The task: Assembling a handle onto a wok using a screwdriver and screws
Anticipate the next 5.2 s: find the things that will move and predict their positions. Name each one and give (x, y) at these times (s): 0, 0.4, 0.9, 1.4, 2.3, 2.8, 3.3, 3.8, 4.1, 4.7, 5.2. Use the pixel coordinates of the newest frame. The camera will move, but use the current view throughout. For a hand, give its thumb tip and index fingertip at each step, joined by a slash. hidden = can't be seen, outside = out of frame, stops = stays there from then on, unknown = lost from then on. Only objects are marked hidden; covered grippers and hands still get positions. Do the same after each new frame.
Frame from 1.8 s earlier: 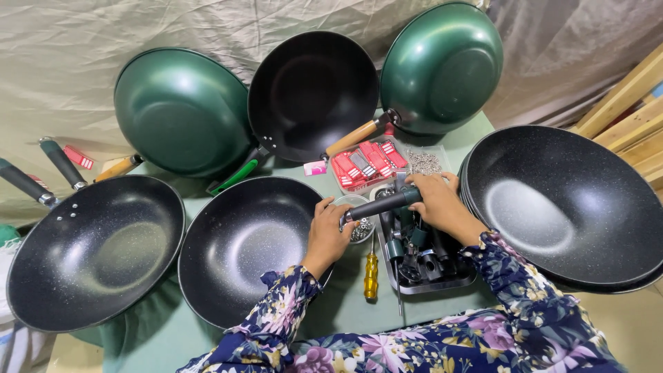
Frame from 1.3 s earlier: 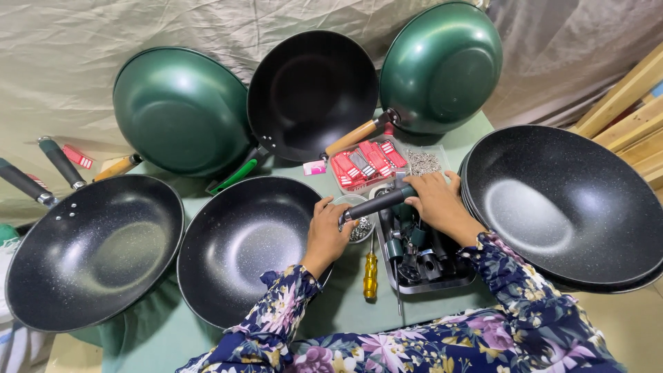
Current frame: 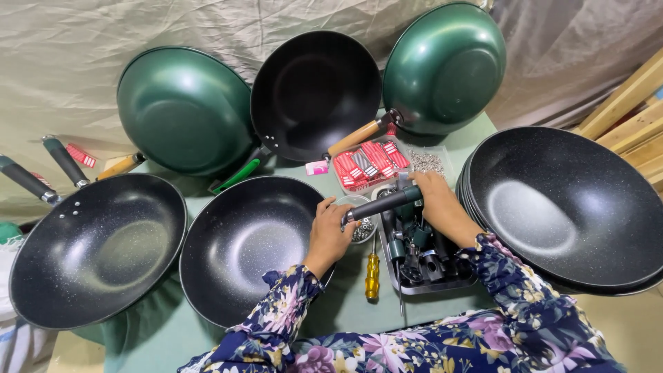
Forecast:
right hand: (430, 201)/(408, 178) (432, 196)/(419, 184) (426, 185)/(422, 173) (425, 183)/(424, 172) (429, 178)/(420, 179) (430, 176)/(421, 177) (430, 176)/(422, 178) (430, 178)/(422, 179) (428, 179)/(421, 180) (427, 189)/(423, 174) (425, 183)/(423, 185)

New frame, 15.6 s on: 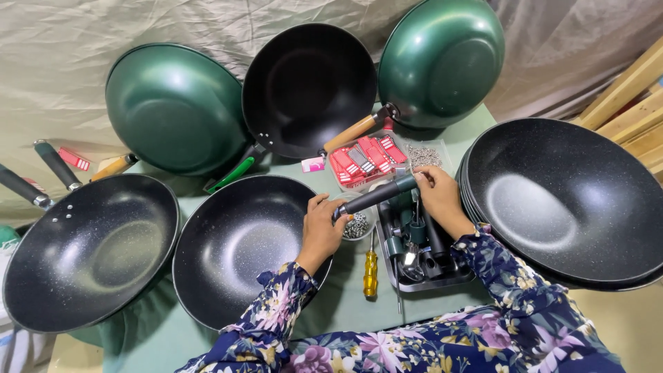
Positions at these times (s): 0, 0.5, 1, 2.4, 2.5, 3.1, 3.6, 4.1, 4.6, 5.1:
right hand: (417, 176)/(415, 171) (419, 179)/(418, 167) (417, 174)/(417, 174) (418, 173)/(419, 176) (418, 174)/(420, 180) (422, 187)/(417, 169) (424, 187)/(417, 167) (420, 180)/(415, 175) (425, 176)/(421, 171) (420, 180)/(417, 171)

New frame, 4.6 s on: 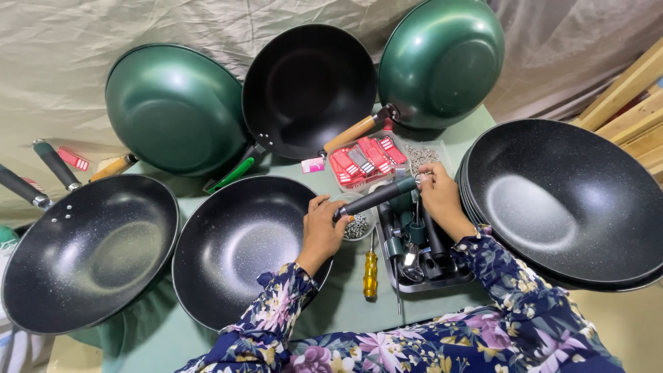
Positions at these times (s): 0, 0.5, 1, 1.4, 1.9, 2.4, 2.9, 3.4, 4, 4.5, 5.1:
black wok handle with green tip: (379, 196) (379, 195) (379, 196) (379, 196) (379, 196) (381, 197) (380, 197) (381, 198) (382, 198) (382, 201) (386, 215)
left hand: (351, 220)/(345, 207) (351, 218)/(346, 206) (351, 220)/(346, 207) (350, 219)/(345, 207) (350, 219)/(345, 207) (352, 220)/(346, 207) (354, 221)/(348, 206) (353, 222)/(348, 207) (353, 222)/(347, 208) (353, 224)/(349, 210) (354, 234)/(349, 217)
right hand: (425, 176)/(421, 171) (420, 180)/(417, 171) (417, 176)/(417, 175) (417, 173)/(419, 173) (420, 174)/(419, 172) (422, 194)/(413, 173) (423, 179)/(420, 178) (421, 179)/(420, 181) (430, 182)/(421, 174) (428, 189)/(425, 189) (433, 201)/(429, 199)

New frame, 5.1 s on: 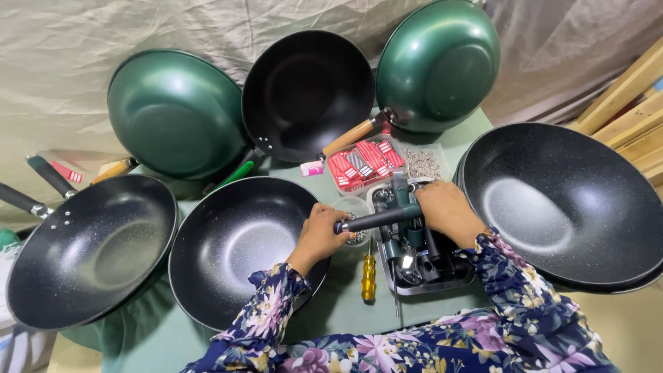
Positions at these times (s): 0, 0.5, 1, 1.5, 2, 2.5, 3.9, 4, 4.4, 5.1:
red paper tag: hidden hidden hidden hidden hidden hidden (331, 150) (332, 154) (323, 207) (322, 252)
small metal bead chain: hidden hidden hidden hidden (401, 141) (388, 136) (349, 153) (353, 148) (334, 176) (313, 215)
left hand: (351, 237)/(347, 220) (357, 223)/(352, 212) (392, 160)/(393, 159) (395, 167)/(396, 162) (386, 158)/(389, 152) (391, 146)/(394, 142) (336, 151)/(327, 145) (336, 155)/(327, 147) (317, 196)/(322, 190) (319, 236)/(326, 239)
right hand: (430, 204)/(426, 202) (422, 156)/(421, 151) (407, 152)/(407, 157) (415, 158)/(415, 162) (410, 133)/(412, 136) (387, 127)/(387, 123) (351, 152)/(351, 151) (357, 146)/(354, 144) (346, 177)/(337, 175) (314, 216)/(304, 188)

